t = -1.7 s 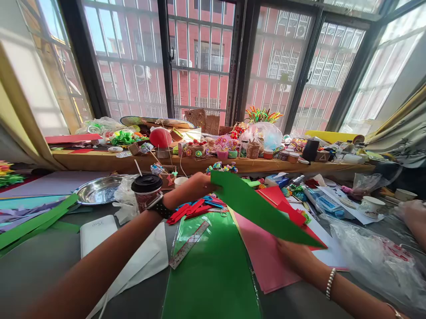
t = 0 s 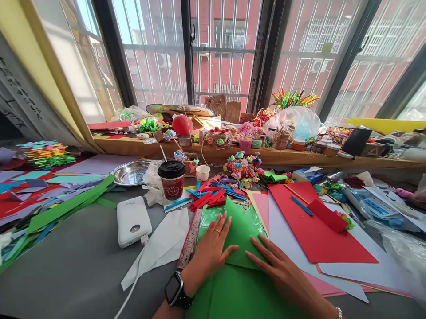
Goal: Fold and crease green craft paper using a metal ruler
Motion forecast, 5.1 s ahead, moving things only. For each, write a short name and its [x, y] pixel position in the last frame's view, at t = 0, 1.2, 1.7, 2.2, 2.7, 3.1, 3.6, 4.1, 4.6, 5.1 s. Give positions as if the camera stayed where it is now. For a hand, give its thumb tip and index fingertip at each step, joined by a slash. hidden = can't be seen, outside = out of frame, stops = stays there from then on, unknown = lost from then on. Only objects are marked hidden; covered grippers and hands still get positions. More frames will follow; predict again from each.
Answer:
green craft paper sheet: [238, 261] [249, 227] [240, 182] [247, 185] [250, 179] [262, 173] [266, 169] [269, 165] [280, 161] [260, 171]
left hand: [238, 248]/[232, 220] [251, 175]/[258, 168] [245, 163]/[253, 154] [249, 184]/[249, 181] [247, 185]/[249, 193] [249, 189]/[251, 194] [242, 187]/[245, 188] [246, 187]/[250, 185] [253, 186]/[262, 186] [233, 191]/[241, 187]
right hand: [270, 264]/[247, 255] [253, 201]/[244, 187] [250, 196]/[242, 182] [265, 173]/[263, 166] [267, 176]/[269, 165] [275, 177]/[275, 171] [283, 175]/[284, 167] [277, 177]/[280, 169] [291, 180]/[291, 175] [270, 185]/[275, 181]

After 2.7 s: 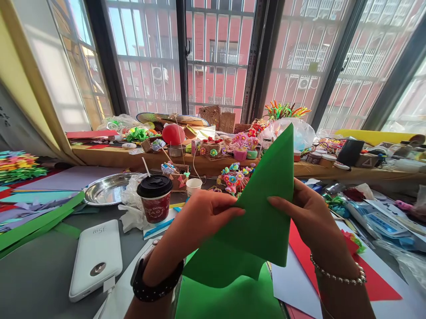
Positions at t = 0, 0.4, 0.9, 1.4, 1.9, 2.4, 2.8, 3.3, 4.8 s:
green craft paper sheet: [253, 222] [272, 213] [278, 208] [283, 204] [286, 210] [249, 228] [232, 231] [234, 226] [242, 231]
left hand: [245, 212]/[248, 221] [248, 218]/[251, 223] [239, 215]/[242, 215] [243, 216]/[249, 212] [254, 217]/[266, 215] [226, 223]/[238, 215] [218, 219]/[224, 213] [237, 210]/[240, 206] [237, 214]/[243, 212]
right hand: [270, 198]/[270, 182] [280, 201]/[278, 191] [289, 197]/[289, 186] [283, 200]/[285, 189] [304, 209]/[303, 200] [276, 214]/[283, 208] [261, 209]/[261, 204] [252, 211]/[252, 201] [280, 208]/[283, 198]

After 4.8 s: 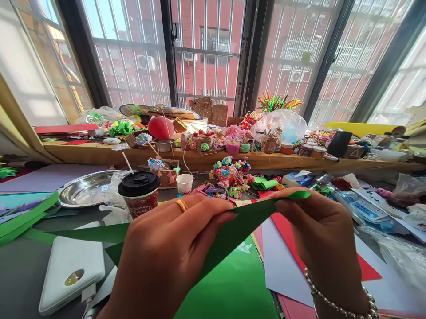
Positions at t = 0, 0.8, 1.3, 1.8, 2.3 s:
left hand: [223, 214]/[231, 210] [224, 213]/[229, 209] [229, 208]/[234, 204] [238, 211]/[236, 210] [229, 209]/[233, 212]
right hand: [271, 204]/[275, 193] [264, 206]/[267, 192] [263, 201]/[264, 196] [264, 201]/[264, 193] [263, 204]/[262, 198]

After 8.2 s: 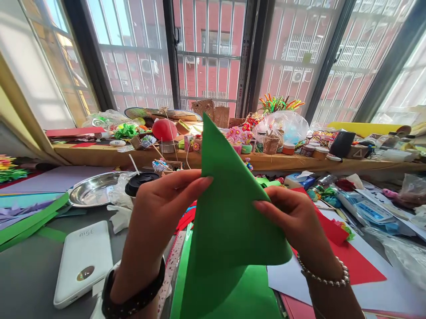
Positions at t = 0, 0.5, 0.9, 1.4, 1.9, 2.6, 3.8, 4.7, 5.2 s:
green craft paper sheet: [230, 217] [244, 215] [254, 222] [253, 218] [253, 203] [252, 207] [242, 202] [225, 185] [226, 182]
left hand: [210, 182]/[211, 177] [227, 193]/[225, 196] [223, 192]/[221, 197] [224, 185]/[220, 192] [237, 191]/[234, 194] [233, 190]/[229, 192] [222, 188]/[217, 190] unknown
right hand: [254, 206]/[253, 206] [263, 191]/[262, 192] [253, 187]/[254, 191] [260, 184]/[259, 186] [266, 182]/[265, 180] [263, 193]/[262, 187] [265, 193]/[265, 195] [266, 191]/[269, 196] [265, 192]/[267, 191]

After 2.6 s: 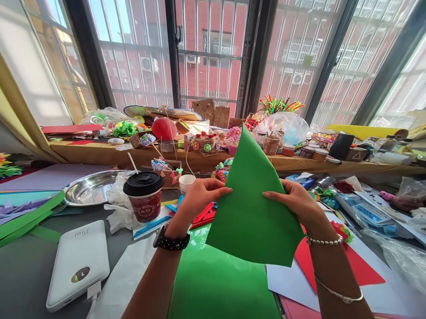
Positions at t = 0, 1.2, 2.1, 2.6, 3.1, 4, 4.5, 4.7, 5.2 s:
green craft paper sheet: [253, 208] [243, 203] [226, 185] [226, 182] [270, 222] [239, 271] [250, 281] [249, 274] [250, 274]
left hand: [234, 191]/[230, 192] [223, 188]/[217, 190] unknown
right hand: [265, 194]/[263, 188] [267, 194]/[266, 196] [268, 191]/[270, 197] [267, 193]/[268, 192] [285, 200]/[277, 189] [255, 248]/[247, 242] [268, 256]/[261, 247] [264, 253]/[256, 246] [263, 251]/[255, 244]

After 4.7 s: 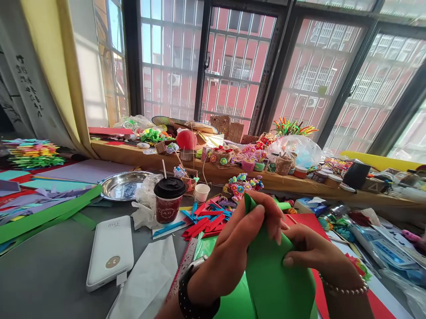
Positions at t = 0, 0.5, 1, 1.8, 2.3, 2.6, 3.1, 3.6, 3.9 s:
green craft paper sheet: [276, 275] [276, 276] [278, 273] [277, 274] [279, 266] [277, 263] [276, 258] [267, 252] [265, 247]
left hand: [261, 208]/[277, 219] [250, 197]/[274, 220] [257, 203]/[265, 190] [255, 201]/[267, 199] [261, 204]/[263, 200] [255, 202]/[256, 202] [251, 199]/[255, 198] [250, 199]/[253, 193] [262, 216]/[272, 205]
right hand: [284, 265]/[275, 258] [282, 263]/[274, 256] [287, 260]/[275, 252] [288, 262]/[280, 258] [286, 245]/[269, 233] [286, 246]/[269, 232] [281, 241]/[268, 235] [274, 236]/[262, 231] [275, 200]/[269, 191]

